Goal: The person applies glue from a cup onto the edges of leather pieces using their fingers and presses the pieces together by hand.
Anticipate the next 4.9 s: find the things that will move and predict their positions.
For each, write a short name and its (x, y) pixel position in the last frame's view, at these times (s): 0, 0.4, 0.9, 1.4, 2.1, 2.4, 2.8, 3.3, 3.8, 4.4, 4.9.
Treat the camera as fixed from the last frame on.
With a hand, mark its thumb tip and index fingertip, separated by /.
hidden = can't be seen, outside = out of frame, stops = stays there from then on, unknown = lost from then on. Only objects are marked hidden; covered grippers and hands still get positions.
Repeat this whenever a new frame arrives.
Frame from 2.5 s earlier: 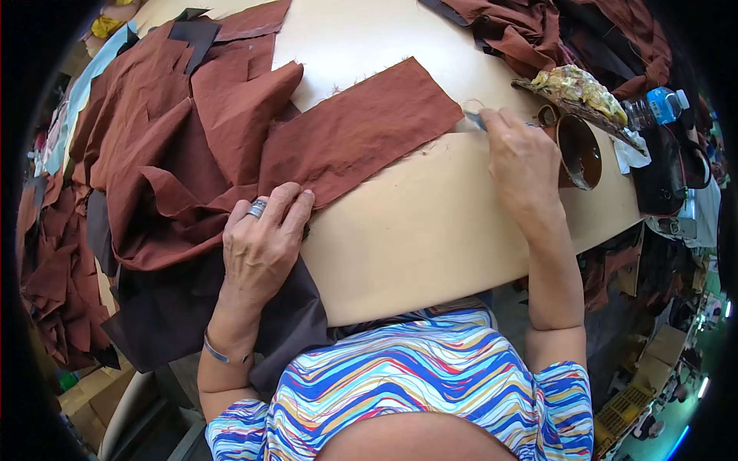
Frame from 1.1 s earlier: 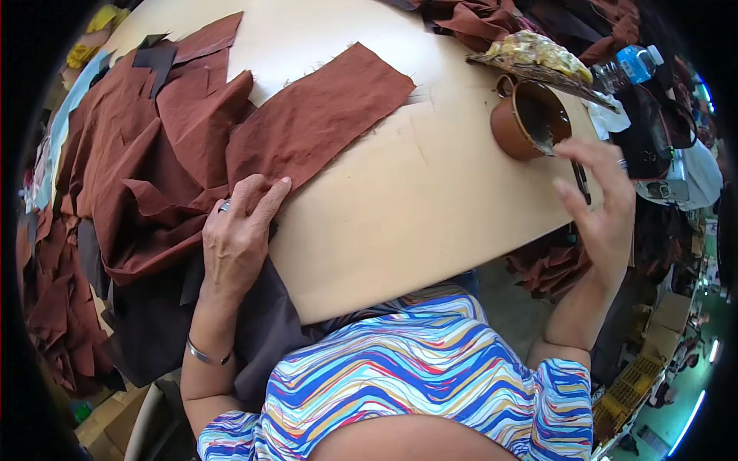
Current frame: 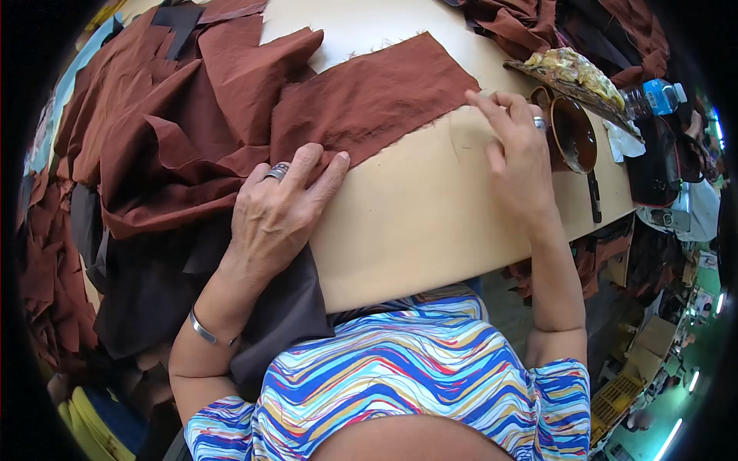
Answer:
rust-brown garment with dark lining: (225, 156) (225, 156) (225, 156) (225, 156) (225, 156) (225, 156) (225, 156) (225, 156) (225, 156) (223, 169) (221, 174)
left hand: (314, 185)/(338, 154) (304, 193)/(328, 155) (299, 192)/(329, 159) (303, 191)/(324, 168) (312, 190)/(328, 165) (323, 181)/(332, 157) (320, 185)/(335, 159) (315, 198)/(335, 181) (317, 202)/(317, 196) (293, 207)/(292, 195) (282, 201)/(280, 188)
right hand: (494, 140)/(474, 104) (485, 119)/(477, 88) (488, 117)/(476, 82) (470, 129)/(451, 87) (582, 170)/(588, 132) (559, 182)/(573, 140) (574, 185)/(595, 155) (446, 166)/(408, 134) (449, 146)/(426, 110) (401, 176)/(373, 137) (361, 200)/(340, 159)

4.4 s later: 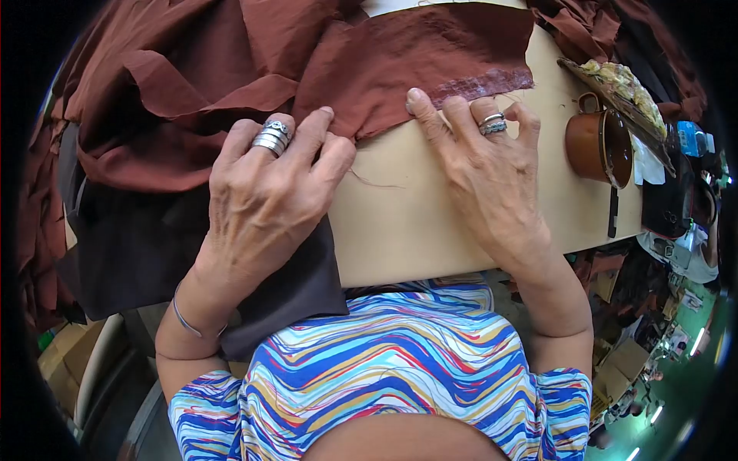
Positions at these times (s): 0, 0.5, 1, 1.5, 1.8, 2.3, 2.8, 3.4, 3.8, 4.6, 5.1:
rust-brown garment with dark lining: (236, 101) (234, 107) (230, 109) (230, 109) (230, 109) (222, 109) (90, 221) hidden hidden hidden hidden
rust-brown zippered garment with dark lining: (577, 29) (577, 29) (577, 29) (577, 29) (577, 29) (577, 29) (577, 29) (577, 29) (568, 5) outside hidden
left hand: (318, 158)/(321, 144) (304, 150)/(305, 133) (308, 147)/(312, 122) (310, 148)/(315, 123) (299, 149)/(318, 118) (313, 147)/(310, 129) (219, 182)/(197, 123) unknown
right hand: (446, 147)/(423, 97) (397, 164)/(383, 112) (398, 162)/(370, 110) (405, 170)/(370, 134) (399, 160)/(365, 127) (479, 141)/(427, 108) (427, 117)/outside unknown

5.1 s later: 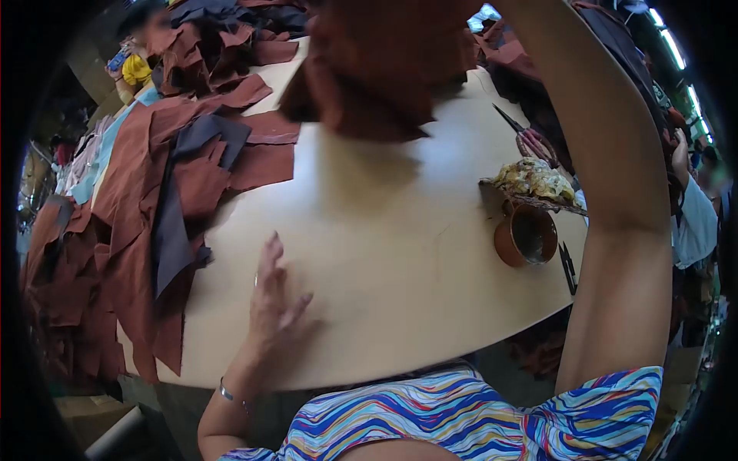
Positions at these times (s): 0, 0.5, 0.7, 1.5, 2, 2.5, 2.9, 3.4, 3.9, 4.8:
rust-brown zippered garment with dark lining: (381, 63) (321, 256) (304, 300) (288, 290) (263, 284) (208, 297) (265, 282) (262, 288) (248, 304) (280, 291)
left hand: (301, 284)/(270, 234) (241, 301)/(239, 250) (228, 326)/(226, 273) (244, 297)/(233, 261) (359, 337)/(362, 319) (71, 355)/(58, 326) (159, 208)/(170, 187) (343, 328)/(350, 320) (239, 297)/(231, 273) (327, 310)/(349, 282)
right hand: outside (360, 348)/(303, 318) (389, 193)/(387, 131) (392, 180)/(363, 133) (400, 126)/(367, 97) (355, 193)/(289, 145) (441, 187)/(416, 139) (418, 241)/(378, 212) (409, 255)/(370, 232) (451, 215)/(421, 189)

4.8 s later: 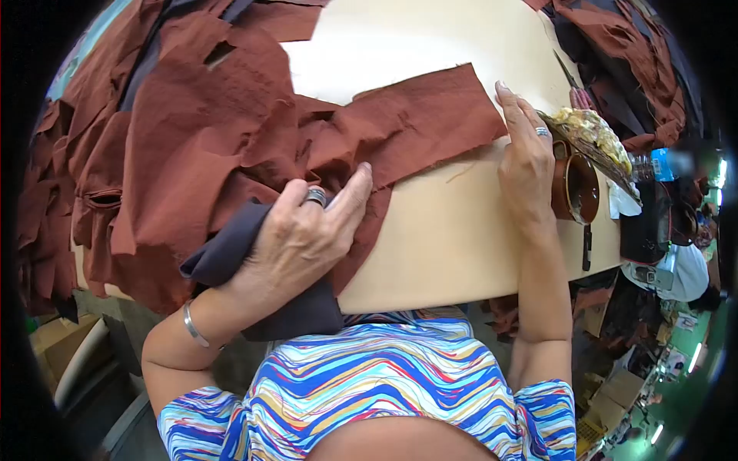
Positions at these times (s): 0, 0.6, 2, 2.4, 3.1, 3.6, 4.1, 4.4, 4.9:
rust-brown zippered garment with dark lining: (259, 173) (297, 165) stops
left hand: (322, 208)/(359, 174) (326, 208)/(360, 180) (331, 215)/(363, 189) (328, 214)/(362, 188) (324, 211)/(360, 188) (328, 212)/(354, 191) (328, 211)/(347, 195) (331, 213)/(344, 200) (335, 212)/(353, 194)
right hand: (507, 130)/(489, 84) (571, 220)/(594, 188) (516, 187)/(504, 142) (498, 177)/(500, 146) (494, 192)/(474, 147) (473, 199)/(449, 152) (466, 196)/(444, 151) (426, 222)/(396, 182) (566, 229)/(588, 202)

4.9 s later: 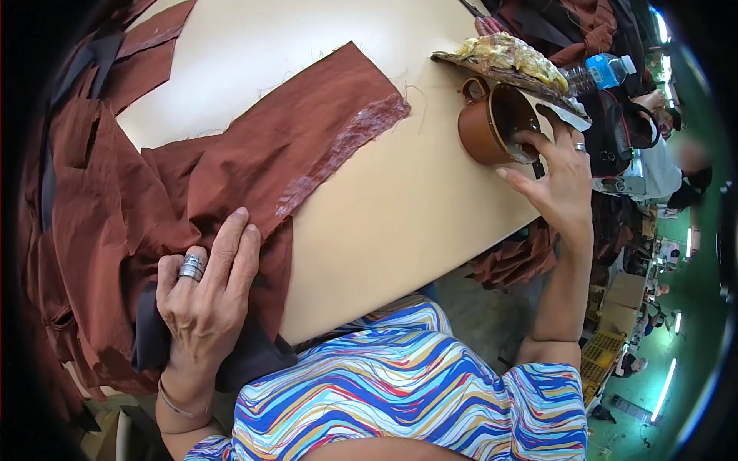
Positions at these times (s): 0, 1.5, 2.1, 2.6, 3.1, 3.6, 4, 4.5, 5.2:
rust-brown zippered garment with dark lining: (179, 225) (176, 237) (175, 240) (173, 239) (173, 239) (173, 239) (173, 239) (150, 218) (139, 222)
black thread snips: (539, 169) (539, 169) (539, 169) (539, 169) (539, 169) (539, 169) (539, 169) (541, 171) (432, 124)
left hand: (236, 254)/(244, 230) (235, 275)/(244, 244) (227, 267)/(227, 242) (225, 271)/(227, 242) (228, 268)/(226, 245) (229, 279)/(235, 247) (231, 275)/(233, 247) (218, 266)/(216, 248) (201, 259)/(195, 248)
right hand: (508, 171)/(525, 135) (352, 197)/(322, 159) (306, 253)/(271, 216) (308, 243)/(264, 223) (356, 268)/(300, 228) (269, 356)/(235, 324) (508, 322)/(500, 270) (540, 181)/(562, 150) (441, 142)/(443, 86)

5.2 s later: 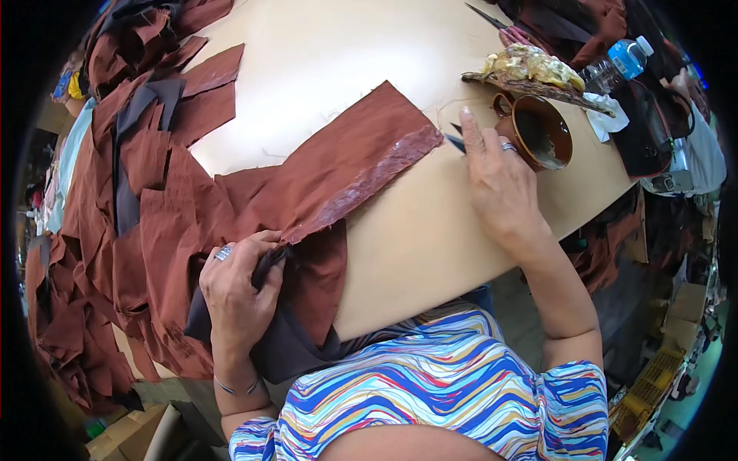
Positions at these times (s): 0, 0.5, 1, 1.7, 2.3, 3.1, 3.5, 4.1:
rust-brown zippered garment with dark lining: (219, 230) (222, 232) (225, 232) (219, 244) (219, 280) (204, 219) (199, 192) (213, 191)
black thread snips: (464, 143) (456, 143) (443, 131) (529, 204) (557, 187) stops
left hand: (272, 260)/(267, 250) (269, 261)/(262, 251) (266, 265)/(261, 255) (268, 258)/(262, 239) (371, 273)/(372, 259) unknown
right hand: (476, 158)/(469, 106) (472, 152)/(460, 103) (458, 140)/(440, 90) (529, 213)/(528, 171) (303, 256)/(223, 242) unknown

